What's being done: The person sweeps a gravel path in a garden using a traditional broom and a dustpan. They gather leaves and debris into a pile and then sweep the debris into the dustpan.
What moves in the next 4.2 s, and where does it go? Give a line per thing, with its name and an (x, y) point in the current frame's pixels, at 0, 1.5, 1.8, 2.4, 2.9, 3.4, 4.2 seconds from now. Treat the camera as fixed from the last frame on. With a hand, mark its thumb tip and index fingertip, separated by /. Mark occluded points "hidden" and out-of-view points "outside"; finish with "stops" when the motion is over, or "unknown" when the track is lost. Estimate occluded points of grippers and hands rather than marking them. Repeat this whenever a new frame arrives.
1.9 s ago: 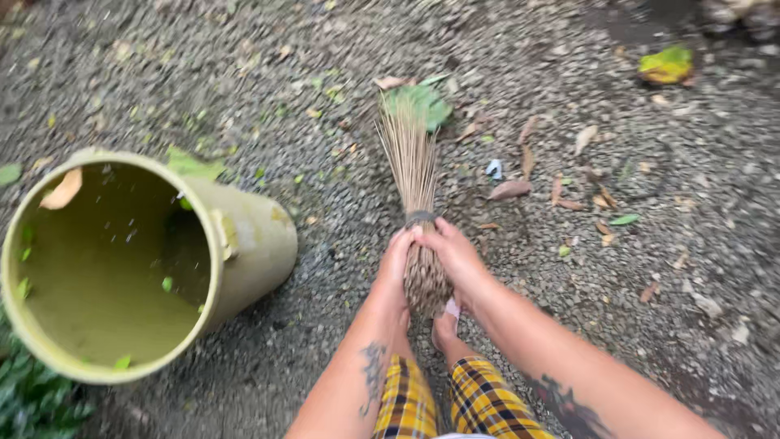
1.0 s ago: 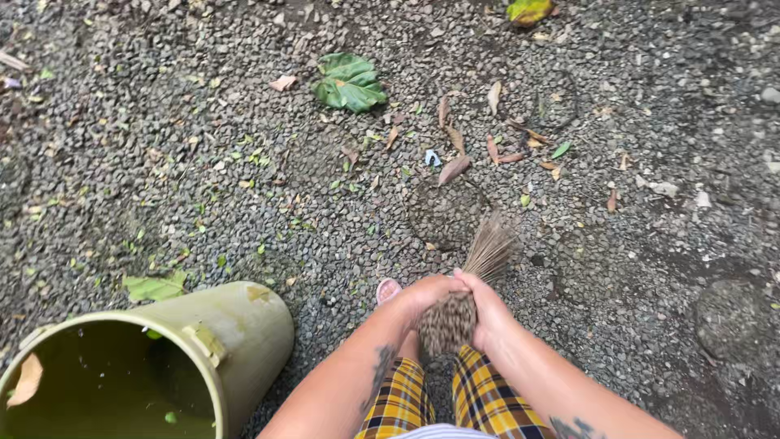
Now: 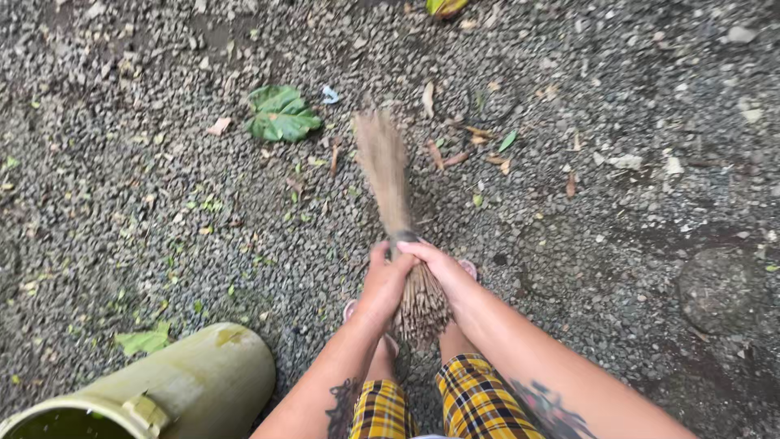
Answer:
stick broom: (401, 227) (602, 178) (592, 153) (699, 200) outside outside outside
left hand: (410, 258)/(393, 247) (593, 192)/(590, 207) (612, 186)/(564, 173) (714, 226)/(668, 208) outside/(775, 242) outside outside
right hand: (406, 243)/(396, 244) (597, 155)/(579, 173) (614, 169)/(590, 172) (702, 216)/(677, 210) outside outside outside

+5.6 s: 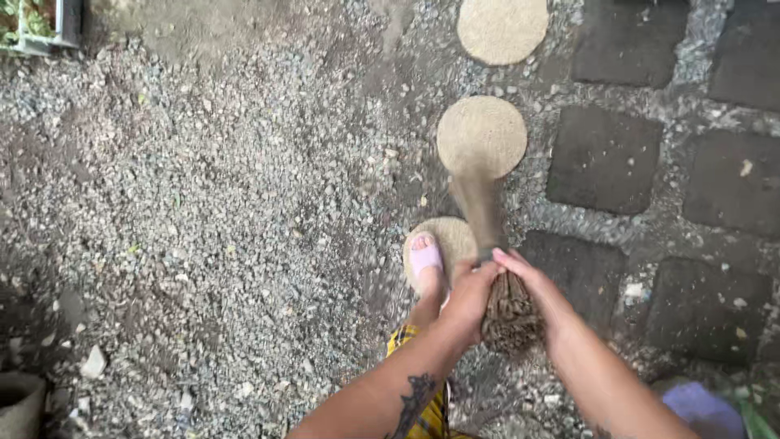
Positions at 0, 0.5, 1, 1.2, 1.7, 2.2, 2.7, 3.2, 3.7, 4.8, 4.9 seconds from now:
stick broom: (491, 248) (528, 138) (641, 20) outside outside outside outside outside outside outside outside
left hand: (494, 264)/(493, 261) (533, 159)/(512, 165) (645, 29)/(647, 46) outside/(650, 2) outside outside outside outside outside outside outside
right hand: (500, 252)/(497, 251) (550, 129)/(529, 149) (654, 5)/(622, 31) outside outside outside outside outside outside outside outside

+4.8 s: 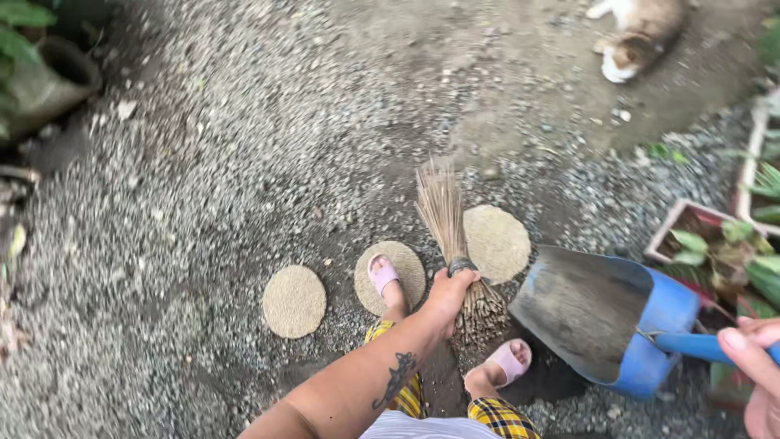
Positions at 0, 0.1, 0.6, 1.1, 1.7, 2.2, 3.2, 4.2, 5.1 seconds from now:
stick broom: (459, 260) (416, 255) (278, 250) (274, 240) (193, 216) (165, 234) (105, 236) (37, 243) outside
blue long-handled dustpan: (606, 320) (557, 283) (318, 184) (285, 176) (234, 150) (166, 166) (123, 164) (66, 196) (21, 187)
left hand: (474, 272)/(452, 267) (431, 264)/(425, 263) (294, 242)/(290, 254) (285, 231)/(293, 242) (189, 224)/(208, 227) (177, 216)/(187, 226) (103, 239)/(126, 241) (26, 254)/(56, 255) outside
right hand: (734, 356)/(748, 362) (656, 295)/(675, 301) (274, 159)/(278, 152) (209, 162)/(214, 154) (138, 83)/(137, 73) (77, 125)/(75, 115) (5, 128)/(6, 121) outside outside

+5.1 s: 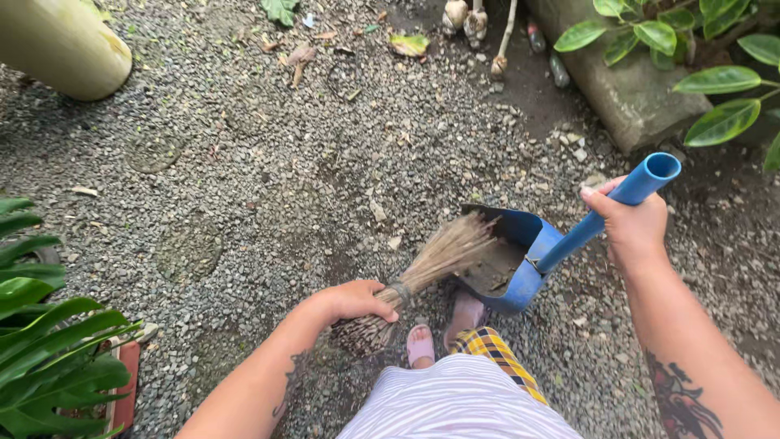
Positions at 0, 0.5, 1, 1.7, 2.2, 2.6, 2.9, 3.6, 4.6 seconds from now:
stick broom: (408, 287) (379, 149) (401, 130) (393, 97) (304, 65) (331, 31) outside outside outside
blue long-handled dustpan: (506, 256) (473, 127) (472, 81) (449, 58) outside outside outside outside outside
left hand: (393, 320)/(392, 304) (397, 171)/(381, 169) (390, 145)/(385, 148) (380, 105)/(379, 124) (325, 78)/(314, 85) (313, 39)/(313, 49) outside outside outside
right hand: (585, 195)/(598, 193) (513, 82)/(522, 84) (493, 38)/(503, 42) (485, 2)/(494, 4) outside outside outside outside outside

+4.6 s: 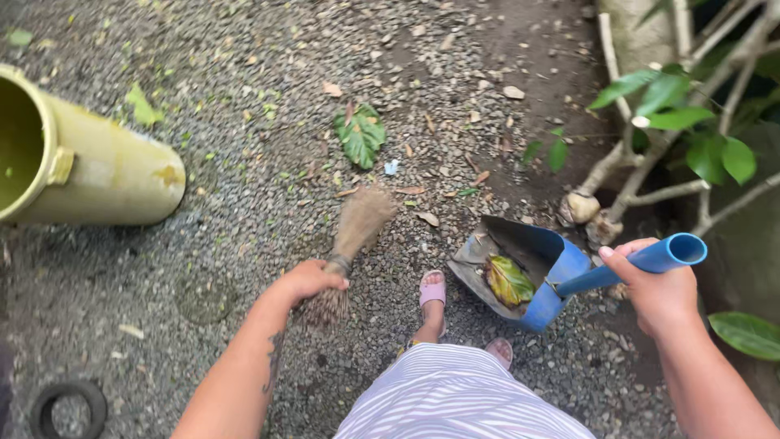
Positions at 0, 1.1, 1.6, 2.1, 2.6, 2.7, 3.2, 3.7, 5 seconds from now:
stick broom: (342, 257) (418, 266) (424, 261) (423, 247) (499, 246) (482, 227) (498, 225) (434, 238) (355, 196)
blue long-handled dustpan: (522, 273) (488, 218) (503, 213) (547, 211) (566, 211) (575, 207) (580, 193) (550, 201) (452, 140)
yellow-green leaf: (508, 280) (489, 225) (494, 223) (513, 226) (531, 224) (534, 224) (529, 220) (523, 216) (461, 175)
left hand: (342, 287)/(334, 280) (419, 277)/(428, 285) (446, 270)/(431, 278) (431, 266)/(422, 271) (491, 263)/(478, 267) (476, 252)/(461, 250) (489, 246)/(473, 237) (457, 247)/(446, 255) (375, 200)/(371, 211)
right hand: (604, 253)/(618, 259) (536, 201)/(549, 199) (553, 193)/(567, 192) (635, 171)/(647, 170) (638, 166)/(653, 168) (654, 160)/(667, 164) (645, 151)/(658, 158) (598, 162)/(612, 162) (509, 103)/(522, 101)

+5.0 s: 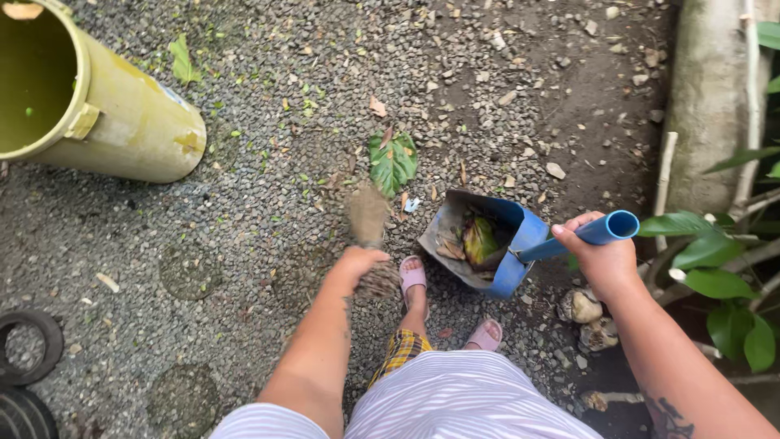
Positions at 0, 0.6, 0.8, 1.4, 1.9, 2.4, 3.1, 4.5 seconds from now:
stick broom: (369, 244) (281, 278) (310, 277) (341, 193) (361, 233) (380, 207) (405, 166) (411, 195)
blue long-handled dustpan: (485, 244) (461, 237) (453, 237) (458, 222) (473, 214) (470, 222) (508, 223) (524, 184)
large green leaf: (392, 162) (392, 162) (392, 162) (392, 162) (392, 162) (441, 172) (459, 191) (449, 159)
yellow-green leaf: (479, 239) (455, 240) (443, 240) (449, 225) (458, 214) (457, 224) (498, 223) (511, 190)
small pale blue scrap: (412, 205) (287, 211) (211, 220) stops
left hand: (387, 256)/(381, 262) (299, 293)/(297, 298) (326, 285)/(324, 291) (360, 215)/(345, 213) (328, 250)/(333, 231) (372, 239)/(367, 222) (401, 198)/(395, 186) (380, 216)/(381, 201)
right hand: (555, 233)/(569, 235) (544, 201)/(557, 202) (538, 201)/(551, 201) (551, 189)/(564, 195) (554, 203)/(566, 208) (555, 204)/(565, 213) (590, 215)/(599, 223) (587, 167)/(603, 165)

